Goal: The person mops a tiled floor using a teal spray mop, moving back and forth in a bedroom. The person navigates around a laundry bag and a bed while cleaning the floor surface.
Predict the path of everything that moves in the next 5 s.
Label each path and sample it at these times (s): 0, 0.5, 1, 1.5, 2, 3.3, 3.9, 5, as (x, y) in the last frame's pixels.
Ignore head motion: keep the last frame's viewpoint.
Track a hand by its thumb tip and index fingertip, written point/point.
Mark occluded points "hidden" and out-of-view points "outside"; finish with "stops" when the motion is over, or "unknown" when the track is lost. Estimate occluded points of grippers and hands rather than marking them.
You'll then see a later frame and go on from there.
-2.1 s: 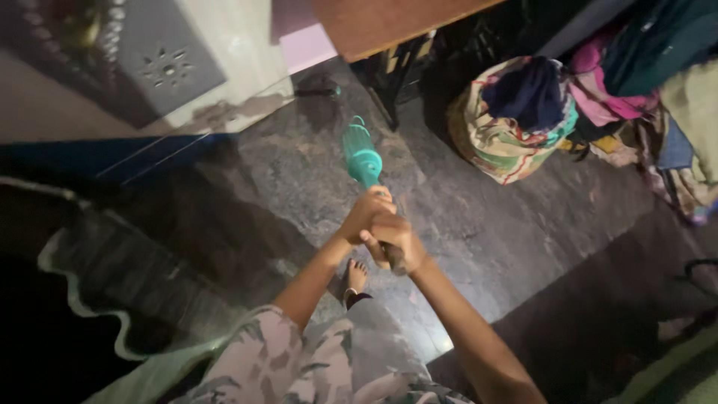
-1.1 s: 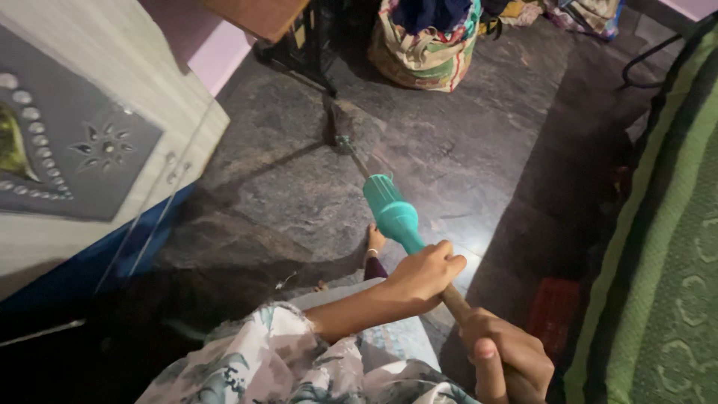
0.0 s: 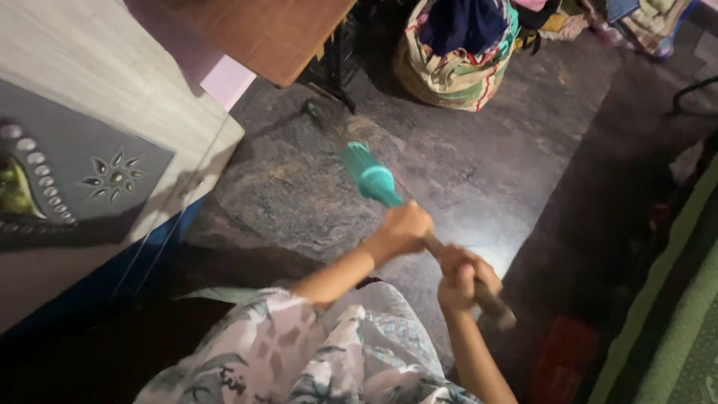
string mop with teal wringer and wooden handle: (368, 172) (343, 162) (312, 237) (358, 219) (418, 199) (454, 228) (525, 193) (597, 147)
left hand: (424, 234)/(422, 233) (390, 232)/(387, 233) (384, 345)/(363, 343) (430, 317)/(405, 316) (493, 277)/(478, 281) (436, 359)/(446, 350) (514, 309)/(513, 301) (592, 250)/(590, 243)
right hand: (468, 268)/(460, 274) (400, 253)/(402, 268) outside (440, 396)/outside (592, 351)/(558, 371) (482, 388)/(457, 391) (566, 309)/(544, 319) (659, 213)/(626, 241)

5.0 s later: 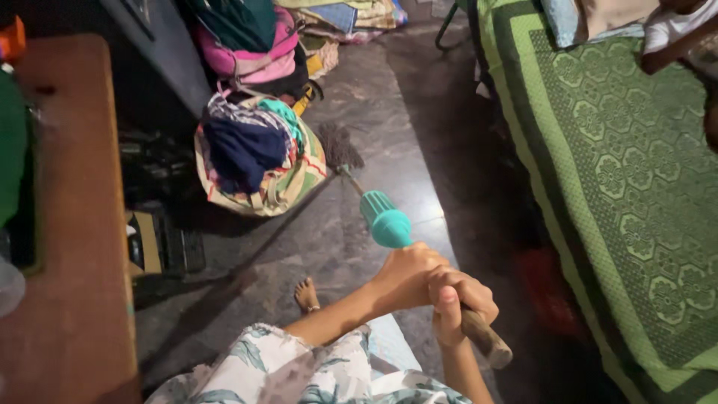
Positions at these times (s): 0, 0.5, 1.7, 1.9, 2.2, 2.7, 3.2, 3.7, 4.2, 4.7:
string mop with teal wringer and wooden handle: (384, 217) (383, 194) (424, 112) (422, 137) (421, 148) (458, 86) (478, 75) (443, 151) (433, 185) (484, 159)
left hand: (447, 286)/(442, 279) (432, 264)/(431, 256) (442, 184)/(430, 188) (441, 212)/(425, 215) (436, 219)/(427, 219) (458, 146)/(448, 145) (468, 136)/(462, 133) (427, 229)/(423, 225) (422, 263)/(407, 254) (469, 213)/(469, 213)
right hand: (447, 285)/(450, 307) (421, 275)/(423, 286) (405, 178)/(423, 187) (391, 201)/(413, 217) (394, 216)/(415, 231) (417, 151)/(435, 159) (445, 129)/(456, 137) (386, 214)/(406, 225) (352, 275)/(381, 268) (442, 213)/(460, 225)

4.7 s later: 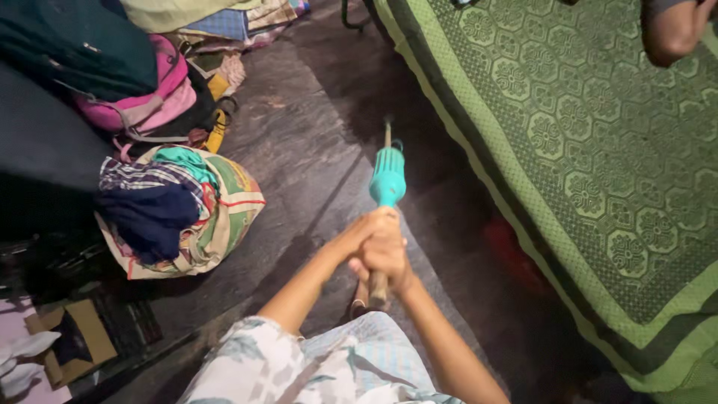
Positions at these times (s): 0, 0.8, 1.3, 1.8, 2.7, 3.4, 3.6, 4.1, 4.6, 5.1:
string mop with teal wringer and wooden handle: (388, 176) (330, 318) (305, 400) (380, 262) (356, 367) (317, 334) (325, 273) (318, 284) outside outside
left hand: (395, 233)/(396, 231) (321, 401)/(308, 391) outside (378, 332)/(380, 323) outside outside (388, 332)/(385, 333) (378, 336)/(375, 341) outside outside
right hand: (347, 262)/(371, 268) outside outside (324, 370)/(353, 372) outside outside (375, 382)/(374, 379) (365, 393)/(364, 399) outside outside

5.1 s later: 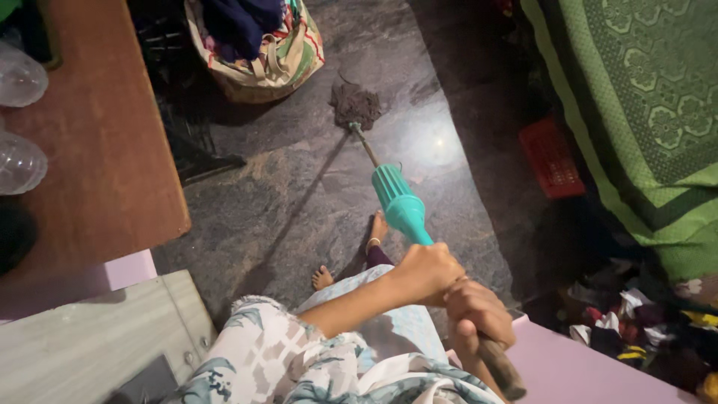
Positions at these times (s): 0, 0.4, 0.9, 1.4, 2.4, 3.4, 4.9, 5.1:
string mop with teal wringer and wooden handle: (397, 199) (405, 139) (402, 96) (420, 122) (484, 189) (534, 157) (549, 110) (546, 103)
left hand: (455, 294)/(450, 286) (445, 217)/(439, 219) (426, 167)/(424, 169) (458, 196)/(448, 199) (486, 274)/(474, 271) (507, 247)/(509, 245) (510, 175)/(500, 171) (507, 167)/(500, 163)
right hand: (464, 325)/(462, 325) (439, 230)/(446, 239) (432, 169)/(435, 177) (438, 223)/(456, 231) (464, 285)/(473, 303) (508, 237)/(520, 254) (482, 160)/(494, 172) (480, 153)/(489, 160)

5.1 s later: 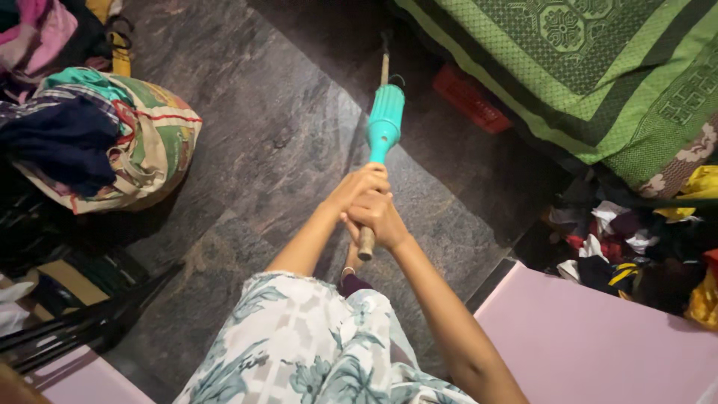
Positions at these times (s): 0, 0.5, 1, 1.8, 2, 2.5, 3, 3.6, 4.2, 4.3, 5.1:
string mop with teal wringer and wooden handle: (385, 118) (379, 297) outside (409, 220) (413, 189) (380, 324) outside (317, 269) (319, 253) (317, 290) outside
left hand: (390, 195)/(383, 192) (385, 370)/(377, 361) outside (437, 287)/(427, 285) (428, 245)/(417, 247) (422, 367)/(410, 365) outside (373, 329)/(370, 326) (378, 304)/(378, 301) (381, 331)/(381, 327) outside
right hand: (342, 216)/(356, 219) outside outside (377, 353)/(406, 359) (371, 300)/(395, 305) outside outside outside outside/(359, 381) outside outside

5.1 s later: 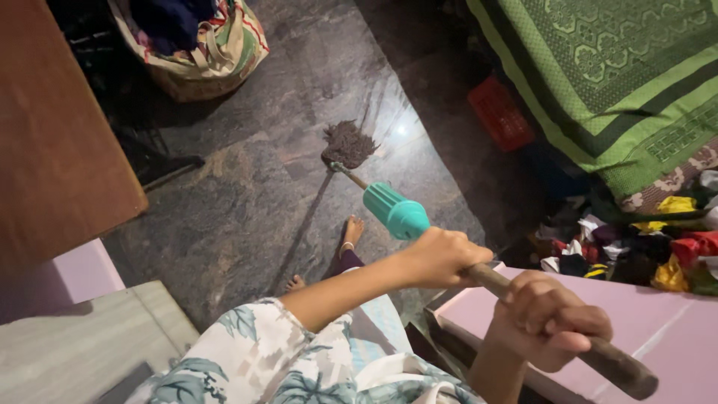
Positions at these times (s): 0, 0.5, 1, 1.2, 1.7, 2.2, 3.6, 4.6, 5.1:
string mop with teal wringer and wooden handle: (394, 210) (392, 128) (366, 95) (380, 121) (388, 215) (377, 182) (463, 194) (527, 89) (532, 135)
left hand: (480, 284)/(474, 268) (459, 189)/(450, 189) (401, 153)/(403, 150) (427, 183)/(423, 181) (474, 280)/(465, 274) (453, 226)/(443, 231) (496, 271)/(477, 270) (502, 159)/(496, 148) (518, 215)/(496, 201)
right hand: (589, 350)/(560, 325) (504, 200)/(494, 217) (417, 154)/(416, 165) (444, 189)/(445, 203) (582, 336)/(552, 341) (514, 293)/(500, 280) (507, 322)/(524, 328) (482, 151)/(496, 161) (490, 200)/(511, 215)

